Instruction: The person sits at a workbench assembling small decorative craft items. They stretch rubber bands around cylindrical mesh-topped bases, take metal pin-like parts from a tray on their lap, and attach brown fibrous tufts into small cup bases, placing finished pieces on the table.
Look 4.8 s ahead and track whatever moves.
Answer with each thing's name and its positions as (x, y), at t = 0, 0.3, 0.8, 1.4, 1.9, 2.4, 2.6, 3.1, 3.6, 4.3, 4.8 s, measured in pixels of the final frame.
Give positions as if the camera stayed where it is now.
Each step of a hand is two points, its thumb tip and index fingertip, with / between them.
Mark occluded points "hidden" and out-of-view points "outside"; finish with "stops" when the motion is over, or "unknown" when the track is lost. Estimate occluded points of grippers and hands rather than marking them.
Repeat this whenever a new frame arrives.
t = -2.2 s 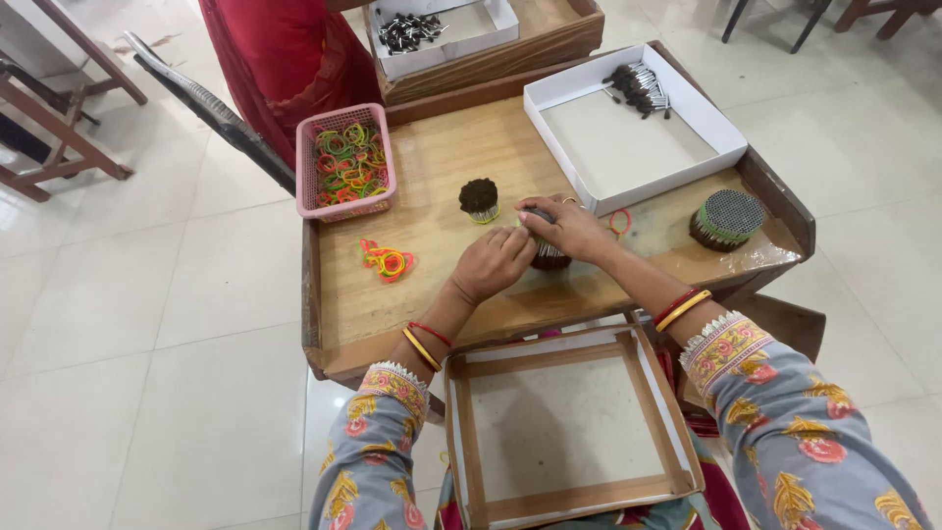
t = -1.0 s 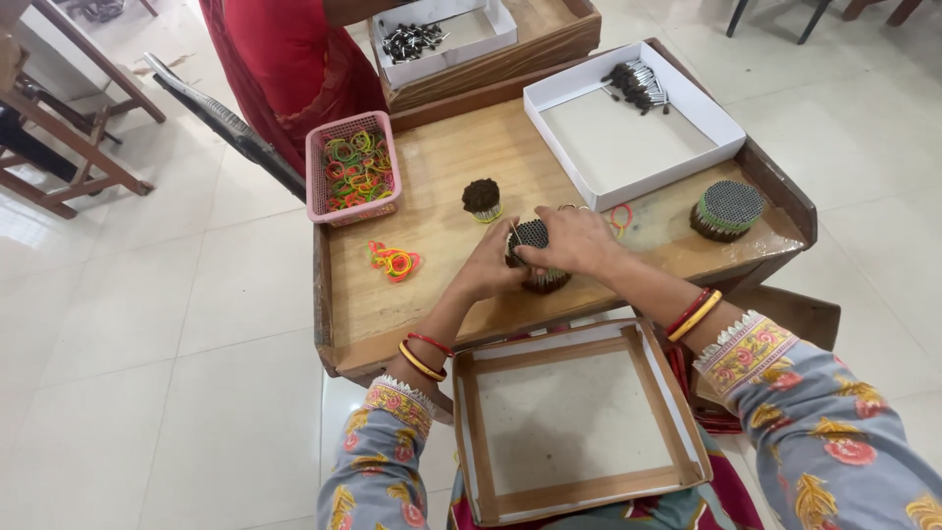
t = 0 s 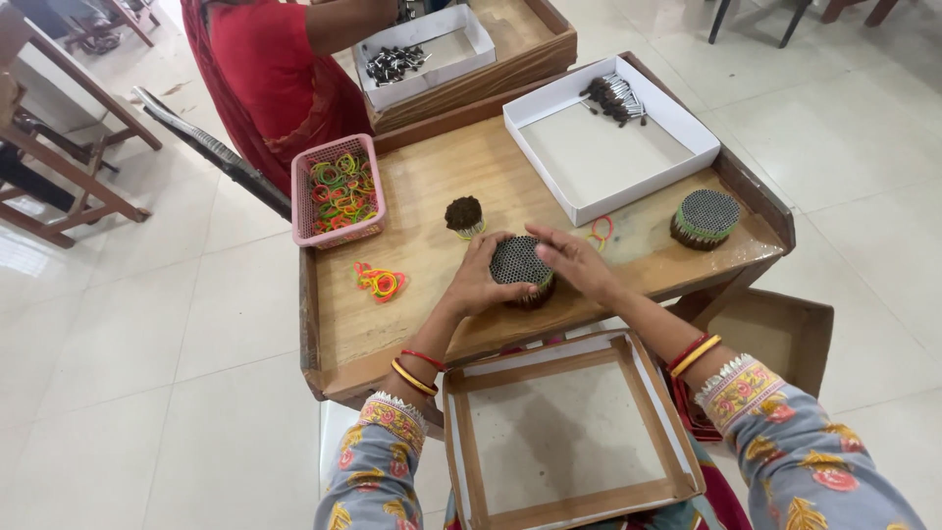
large banded bundle of brush tips: (521, 269) (509, 256) (495, 270) (492, 238) (588, 254) (565, 263) (538, 271) (525, 281) (539, 271) (534, 312) (541, 318)
yellow rubber band: (593, 243) (593, 243) (593, 243) (593, 243) (536, 242) (494, 273) (455, 274) (445, 289) (476, 296) (487, 297) (500, 298)
left hand: (531, 292)/(509, 235) (471, 226)/(483, 215) (508, 278)/(510, 235) (515, 268)/(504, 234) (542, 235)/(549, 222) (494, 248)/(494, 247) (471, 259)/(474, 248) (465, 267)/(468, 249) (480, 275)/(475, 262) (493, 270)/(498, 256) (497, 277)/(501, 257)
right hand: (538, 253)/(528, 227) (507, 289)/(522, 219) (568, 246)/(588, 213) (578, 242)/(598, 215) (566, 280)/(626, 231) (545, 295)/(587, 228) (523, 304)/(555, 232) (513, 313)/(543, 239) (521, 300)/(552, 235) (571, 318)/(519, 275) (577, 327)/(518, 280)

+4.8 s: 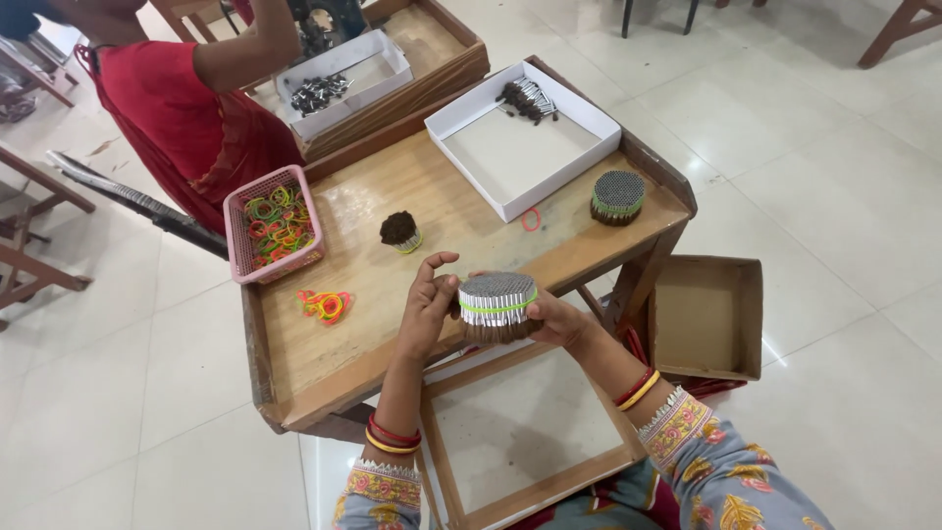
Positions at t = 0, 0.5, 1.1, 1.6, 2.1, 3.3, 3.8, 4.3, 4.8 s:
large banded bundle of brush tips: (497, 306) (493, 299) (473, 277) (466, 274) (466, 274) (468, 269) (471, 276) (463, 277) (482, 273)
yellow rubber band: (452, 289) (454, 283) (444, 300) (455, 290) (466, 284) (471, 246) (488, 294) (475, 280) (459, 264)
left hand: (453, 278)/(455, 259) (447, 286)/(434, 269) (466, 300)/(456, 304) (463, 307)/(461, 313) (475, 302)/(482, 277) (464, 298)/(446, 302) (458, 292)/(438, 302) (424, 278)/(429, 278) (450, 274)/(468, 270)
right hand: (531, 309)/(473, 277) (517, 315)/(483, 262) (465, 310)/(483, 237) (468, 297)/(459, 284) (482, 301)/(479, 306) (498, 237)/(501, 243) (491, 239)/(498, 242) (459, 298)/(450, 248) (478, 253)/(457, 252)

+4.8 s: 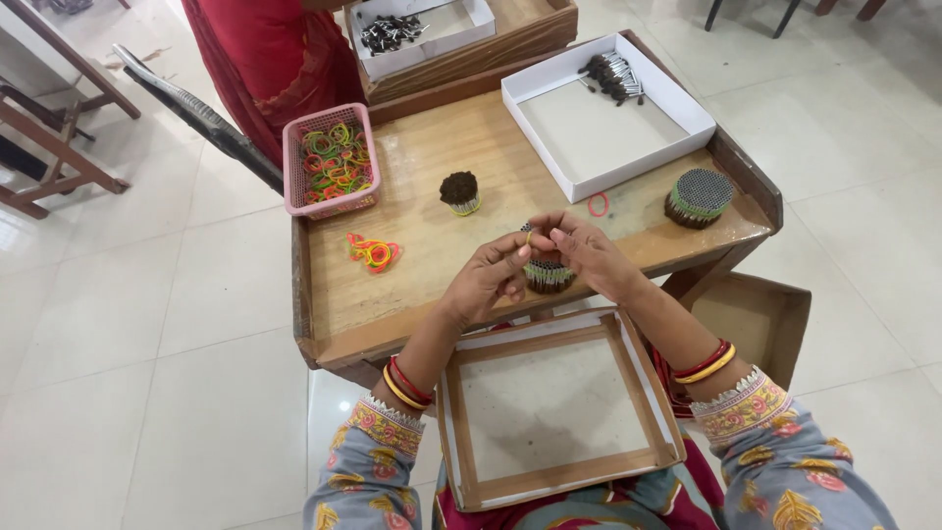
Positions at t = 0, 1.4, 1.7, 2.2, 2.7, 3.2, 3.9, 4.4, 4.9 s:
large banded bundle of brush tips: (548, 266) (548, 266) (548, 266) (548, 266) (548, 251) (548, 247) (542, 260) stops
yellow rubber band: (530, 238) (557, 247) (559, 227) (564, 271) (513, 229) (519, 294) (516, 251) (549, 238) (565, 272)
left hand: (526, 248)/(545, 247) (514, 215)/(516, 219) (519, 229)/(519, 235) (541, 211)/(540, 218) (522, 226)/(522, 227) (498, 333)/(484, 338) (528, 275)/(523, 229) (551, 282)/(522, 216) (550, 283)/(537, 220)
right hand: (559, 231)/(534, 226) (575, 202)/(569, 210) (610, 217)/(607, 223) (586, 216)/(583, 225) (533, 275)/(534, 223) (533, 258)/(535, 211) (527, 261)/(554, 211) (568, 261)/(554, 200) (570, 232)/(560, 206)

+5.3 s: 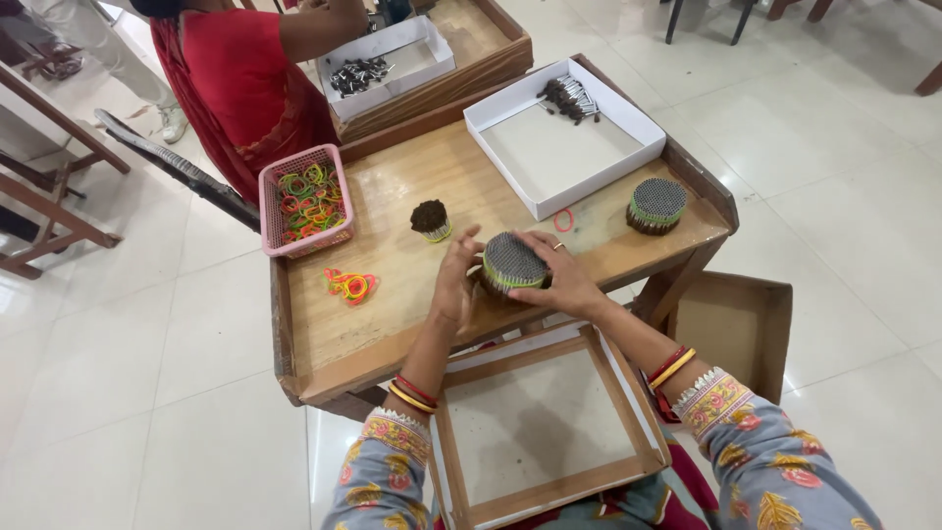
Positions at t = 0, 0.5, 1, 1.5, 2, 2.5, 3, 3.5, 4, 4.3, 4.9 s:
large banded bundle of brush tips: (514, 265) (490, 259) (491, 276) (498, 276) (494, 268) stops
brown-taped cardboard tray: (549, 433) (549, 433) (552, 440) (551, 444) (545, 429) (548, 410) (589, 398) (565, 410) (568, 395) stops
left hand: (468, 240)/(478, 227) (512, 278)/(493, 245) (515, 288)/(504, 254) (537, 293)/(504, 240) (468, 341)/(441, 320) (460, 334)/(439, 320) (465, 344)/(443, 324) (458, 344)/(438, 325) (457, 337)/(439, 317) (456, 337)/(439, 318) (517, 266)/(500, 211)
right hand: (512, 298)/(515, 232) (524, 437)/(509, 405) outside/(538, 508) outside/(539, 518) (543, 506)/(532, 498) (562, 477)/(549, 478) (582, 467)/(571, 449) (554, 472)/(546, 472) (540, 446)/(543, 447) (539, 443)/(544, 445) (540, 433)/(544, 439)

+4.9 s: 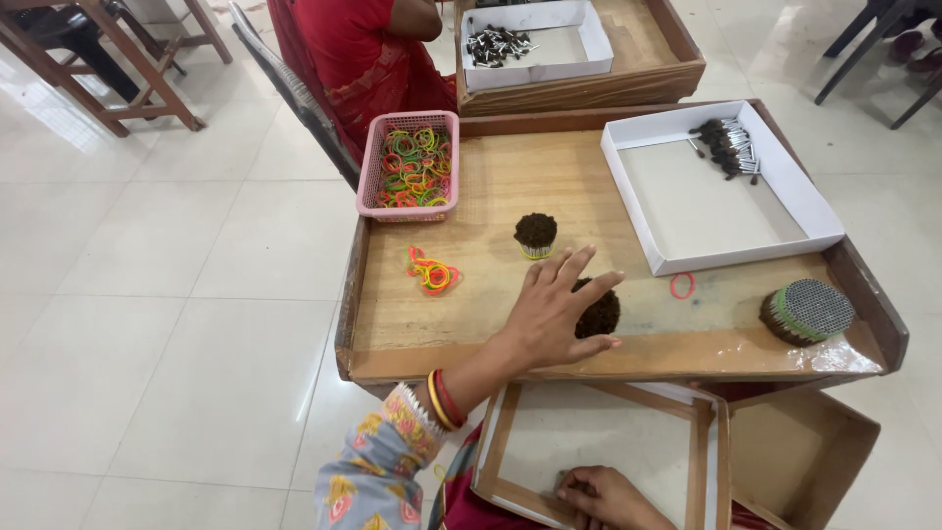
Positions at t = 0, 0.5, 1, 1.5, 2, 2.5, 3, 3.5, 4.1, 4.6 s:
large banded bundle of brush tips: (592, 312) (596, 315) (598, 316) (612, 300) (623, 308) (656, 311) (828, 345) (731, 324) (703, 309) (707, 302)
small bundle of brown brush tips: (536, 236) (536, 236) (536, 236) (536, 236) (536, 236) (536, 236) (536, 236) (536, 236) (533, 247) (512, 256)
red rubber band: (681, 284) (681, 284) (681, 284) (681, 284) (678, 286) (674, 288) (670, 290) (611, 296) (543, 303) (543, 303)
left hand: (615, 338)/(617, 273) (625, 352)/(622, 292) (604, 353)/(622, 307) (598, 282)/(607, 259) (566, 294)/(604, 278) (596, 293)/(605, 269) (658, 310)/(678, 294) (548, 306)/(556, 304) (560, 261)/(547, 247) (537, 260)/(521, 252)
right hand: (563, 495)/(565, 501) (565, 495)/(567, 501) (568, 496)/(570, 501) (617, 384)/(709, 302) (584, 349)/(715, 279) (618, 343)/(687, 278) (829, 371)/(878, 322) (691, 343)/(774, 300) (664, 329)/(756, 284) (673, 325)/(766, 283)

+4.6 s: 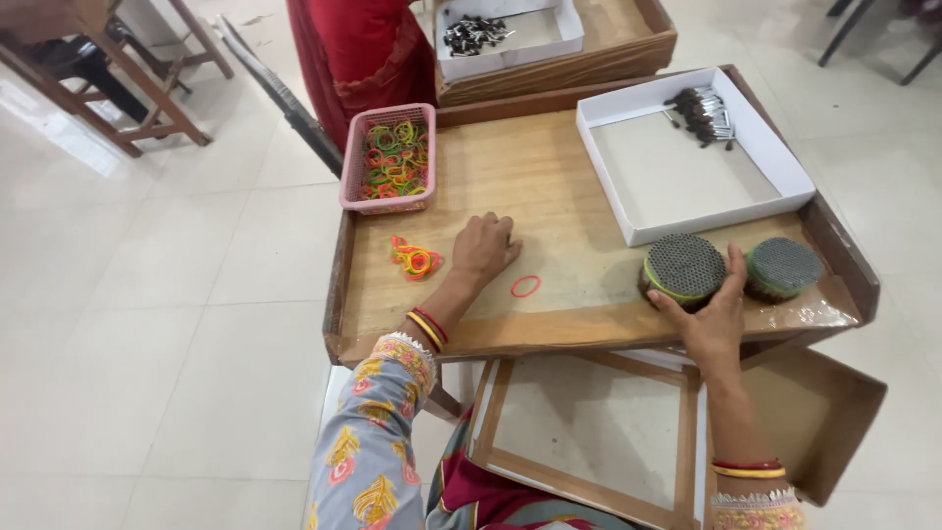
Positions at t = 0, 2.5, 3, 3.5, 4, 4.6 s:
small bundle of brown brush tips: (496, 241) (476, 245) stops
brown-taped cardboard tray: (592, 442) outside (690, 14) (519, 92) hidden hidden
white cardboard tray with pen markings: (509, 31) outside outside (627, 419) (628, 473) (610, 467)
pile of loose metal brush tips: (475, 35) outside outside (567, 331) (580, 424) (595, 434)
left hand: (519, 244)/(504, 237) (422, 1)/outside (312, 81)/(306, 68) (460, 486)/(463, 478) outside (514, 421)/(506, 374)
right hand: (651, 296)/(738, 249) (880, 24)/(880, 27) outside (777, 389)/(775, 320) (727, 454)/(726, 403) (706, 443)/(709, 394)

